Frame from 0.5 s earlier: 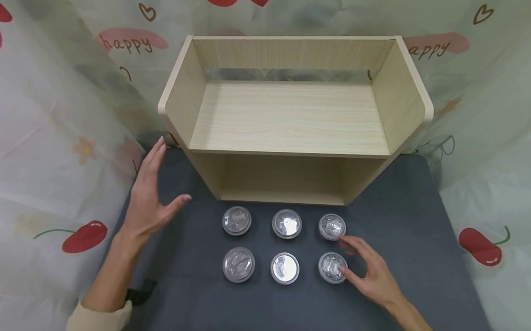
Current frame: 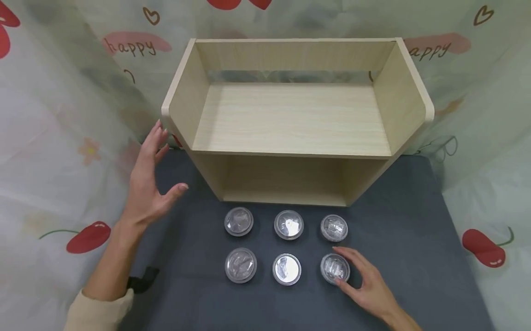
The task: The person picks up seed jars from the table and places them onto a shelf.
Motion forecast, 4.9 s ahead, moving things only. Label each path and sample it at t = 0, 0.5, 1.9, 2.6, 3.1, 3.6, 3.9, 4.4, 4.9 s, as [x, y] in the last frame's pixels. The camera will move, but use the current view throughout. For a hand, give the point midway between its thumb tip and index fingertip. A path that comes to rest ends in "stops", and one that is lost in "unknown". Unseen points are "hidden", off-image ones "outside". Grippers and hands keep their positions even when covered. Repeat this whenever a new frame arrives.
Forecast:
clear lidded seed jar with red label: [334, 268] [334, 268] [335, 252] [327, 231] [312, 219] [295, 196] [286, 183] [271, 164] [255, 141]
left hand: [178, 156] [170, 139] [173, 94] [177, 88] stops
right hand: [332, 261] [329, 264] [330, 248] [324, 226] [308, 215] [295, 193] [287, 181] [274, 162] [258, 138]

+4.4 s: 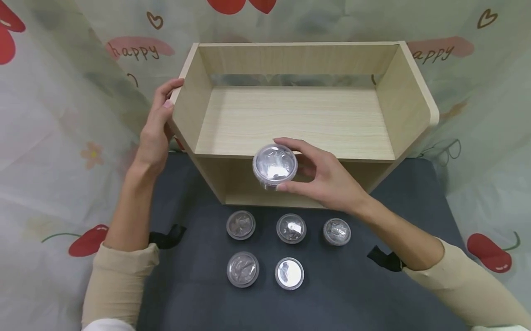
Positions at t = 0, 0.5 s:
clear lidded seed jar with red label: [275, 167] [258, 144]
right hand: [277, 166] [261, 141]

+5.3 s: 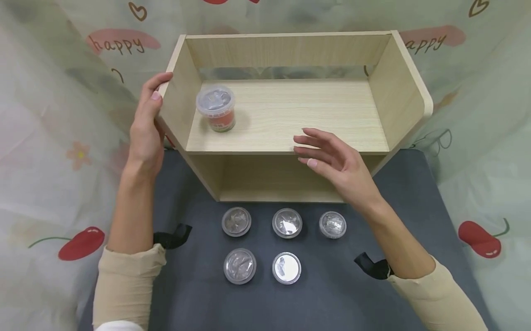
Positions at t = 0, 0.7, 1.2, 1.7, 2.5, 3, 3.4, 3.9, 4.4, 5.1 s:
clear lidded seed jar with red label: [332, 225] [332, 225] [332, 225] [332, 225] [332, 225] [332, 223] [329, 222] [330, 218] [332, 213] [326, 200]
right hand: [304, 147] [323, 182] [330, 195] [330, 208] [329, 219] [329, 220] [326, 220] [329, 215] [331, 211] [325, 200]

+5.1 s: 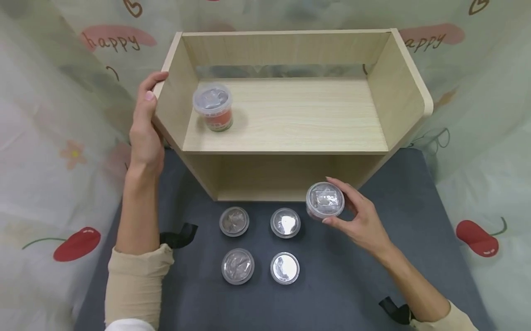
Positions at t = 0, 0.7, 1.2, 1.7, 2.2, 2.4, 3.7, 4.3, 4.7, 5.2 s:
clear lidded seed jar with red label: [324, 201] [322, 180] [317, 154] [309, 137] [293, 120] [289, 114] [275, 106] stops
right hand: [324, 200] [321, 178] [319, 151] [311, 133] [295, 115] [293, 109] [278, 100] [283, 101] [293, 108] [303, 131]

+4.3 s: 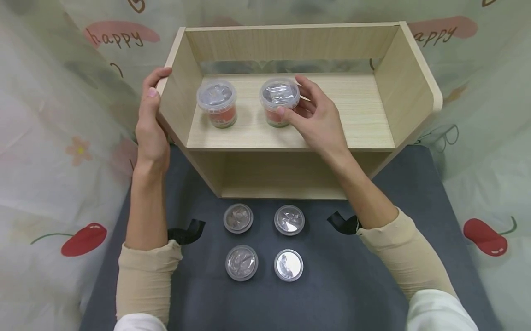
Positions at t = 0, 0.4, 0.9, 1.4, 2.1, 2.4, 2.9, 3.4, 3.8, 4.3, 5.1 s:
right hand: [287, 97] [298, 105] [308, 128] [312, 158] [304, 197] [304, 212] [302, 229] [298, 239] [291, 250] [288, 258] [287, 260]

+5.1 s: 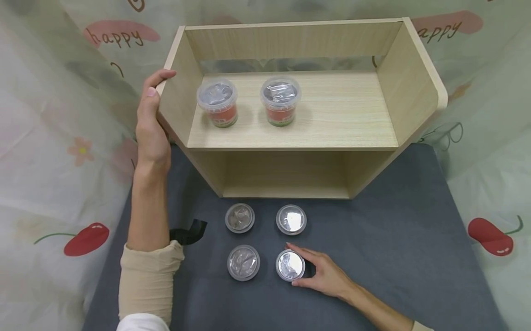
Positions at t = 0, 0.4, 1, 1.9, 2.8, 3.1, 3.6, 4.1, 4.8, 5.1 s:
clear lidded seed jar with red label: [290, 265] [291, 265] [295, 255] [311, 224] [326, 202] [333, 191] [342, 170] [348, 135] [351, 105] [351, 101]
right hand: [289, 260] [290, 260] [294, 252] [308, 220] [328, 201] [334, 189] [344, 166] [355, 130] [357, 101] [357, 96]

